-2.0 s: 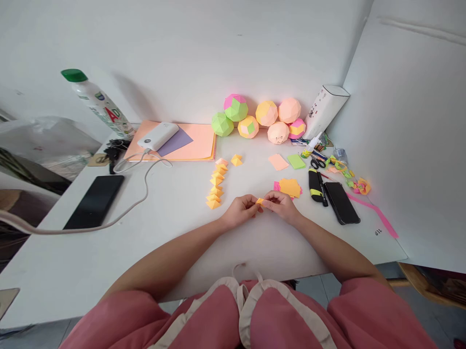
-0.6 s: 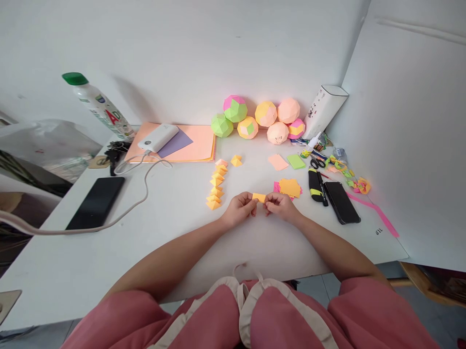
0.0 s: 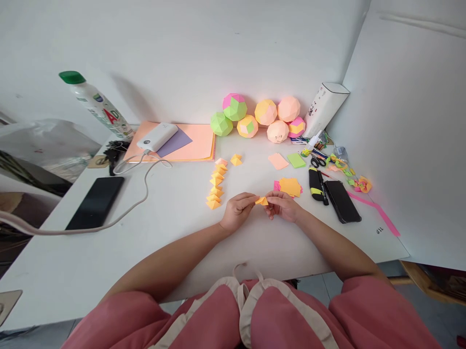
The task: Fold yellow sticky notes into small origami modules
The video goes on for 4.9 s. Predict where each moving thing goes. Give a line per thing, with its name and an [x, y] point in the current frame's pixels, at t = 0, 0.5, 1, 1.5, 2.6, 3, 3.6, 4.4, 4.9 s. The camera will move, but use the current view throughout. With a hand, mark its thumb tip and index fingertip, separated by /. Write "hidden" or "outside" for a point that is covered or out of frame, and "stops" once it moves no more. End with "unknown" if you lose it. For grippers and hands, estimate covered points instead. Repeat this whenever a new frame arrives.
yellow folded origami module: [262, 202] [271, 211] [270, 232] [266, 234] [262, 204] [260, 204] [261, 201] [260, 204] [260, 204]
right hand: [267, 199]/[267, 202] [266, 200]/[268, 203] [271, 226]/[268, 221] [270, 229]/[261, 227] [264, 202]/[266, 203] [265, 203]/[266, 205] [267, 204]/[264, 203] [267, 205]/[263, 208] [267, 205]/[264, 208]

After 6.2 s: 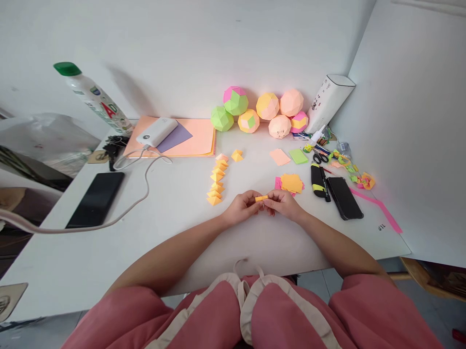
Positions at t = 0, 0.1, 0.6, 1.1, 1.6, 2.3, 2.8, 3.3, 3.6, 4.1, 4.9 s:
left hand: [263, 203]/[263, 202] [262, 200]/[259, 203] [259, 194]/[260, 197] [261, 199]/[268, 197] [261, 201]/[266, 193] [262, 207]/[268, 195] [261, 205]/[267, 194] [260, 205]/[265, 193] [261, 203]/[267, 192] [261, 201]/[262, 199] [261, 204]/[262, 199]
right hand: [264, 201]/[267, 205] [264, 200]/[266, 204] [265, 203]/[264, 204] [265, 202]/[262, 203] [266, 198]/[267, 191] [267, 206]/[270, 208] [268, 207]/[271, 208] [266, 198]/[269, 202] [265, 201]/[268, 207] stops

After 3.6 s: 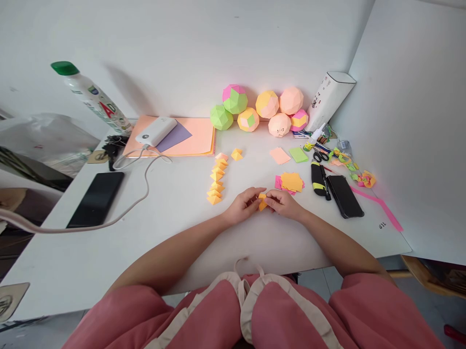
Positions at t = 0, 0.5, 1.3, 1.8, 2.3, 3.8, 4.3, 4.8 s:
left hand: [261, 202]/[267, 191] [261, 200]/[262, 198] [261, 203]/[262, 198] [263, 202]/[264, 195] [265, 203]/[258, 203] [261, 196]/[260, 201] [262, 200]/[266, 199] [261, 198]/[265, 191]
right hand: [265, 200]/[268, 206] [266, 196]/[267, 203] [265, 197]/[266, 204] [265, 198]/[265, 203] [264, 201]/[264, 203] [265, 203]/[261, 204] [265, 200]/[264, 201] [264, 200]/[267, 194]

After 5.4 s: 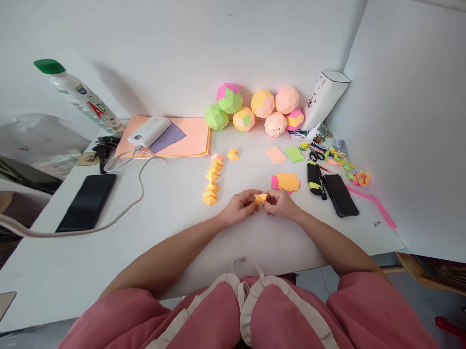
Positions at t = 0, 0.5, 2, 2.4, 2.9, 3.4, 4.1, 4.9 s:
yellow folded origami module: [261, 198] [259, 198] [256, 198] [256, 194] [238, 162] [233, 155] stops
left hand: [257, 206]/[262, 195] [254, 198]/[259, 192] [255, 192]/[255, 196] [249, 187]/[253, 188] [269, 226]/[267, 198] [270, 227]/[268, 196] [269, 227]/[268, 197] [270, 255]/[273, 209]
right hand: [265, 205]/[267, 205] [269, 198]/[264, 191] [264, 198]/[262, 197] [265, 195]/[265, 195] [246, 163]/[245, 163] [239, 158]/[239, 158] [271, 183]/[271, 169] [249, 208]/[251, 205]

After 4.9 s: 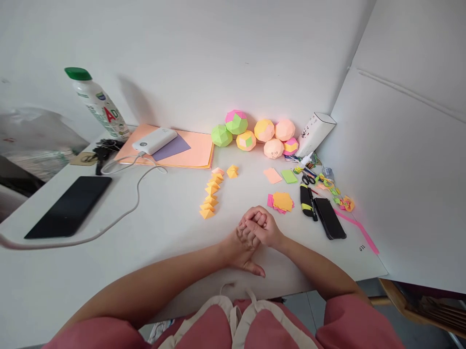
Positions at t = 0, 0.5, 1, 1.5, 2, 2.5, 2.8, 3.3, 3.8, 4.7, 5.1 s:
yellow square sticky note: [282, 201] [282, 201] [282, 201] [282, 201] [282, 201] [282, 201] [282, 201] [282, 201] [282, 201] [278, 196] [264, 216]
left hand: [262, 276]/[267, 227] [262, 271]/[266, 229] [264, 271]/[271, 233] [265, 270]/[269, 230] [250, 209]/[253, 198] [261, 231]/[244, 235] [258, 226]/[243, 230] [254, 215]/[243, 230] [246, 207]/[250, 207] [251, 225]/[257, 216] [254, 220]/[259, 210]
right hand: [247, 224]/[248, 222] [244, 219]/[245, 217] [244, 217]/[245, 217] [243, 216]/[245, 216] [248, 244]/[243, 199] [219, 273]/[229, 220] [220, 268]/[226, 221] [219, 261]/[246, 231] [258, 215]/[247, 206] [275, 201]/[274, 205] [269, 201]/[262, 207]

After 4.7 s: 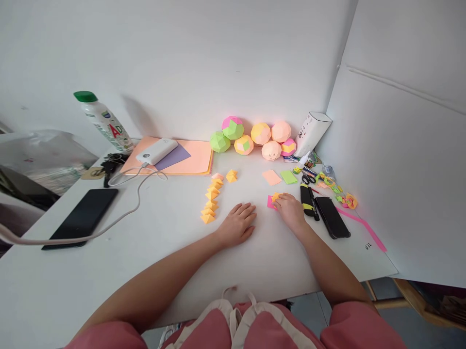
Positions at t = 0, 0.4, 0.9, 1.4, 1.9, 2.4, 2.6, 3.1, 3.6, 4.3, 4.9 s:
yellow square sticky note: [277, 197] [261, 217] [254, 215] stops
left hand: [252, 227]/[258, 217] [253, 222]/[258, 211] [252, 211]/[250, 220] [248, 206]/[249, 215] [253, 216]/[254, 218] [252, 213]/[251, 217] [251, 211]/[248, 215] stops
right hand: [275, 201]/[274, 205] [267, 202]/[261, 208] [258, 211]/[257, 216] [254, 219]/[250, 215] [256, 213]/[255, 212] [254, 214]/[256, 218] stops

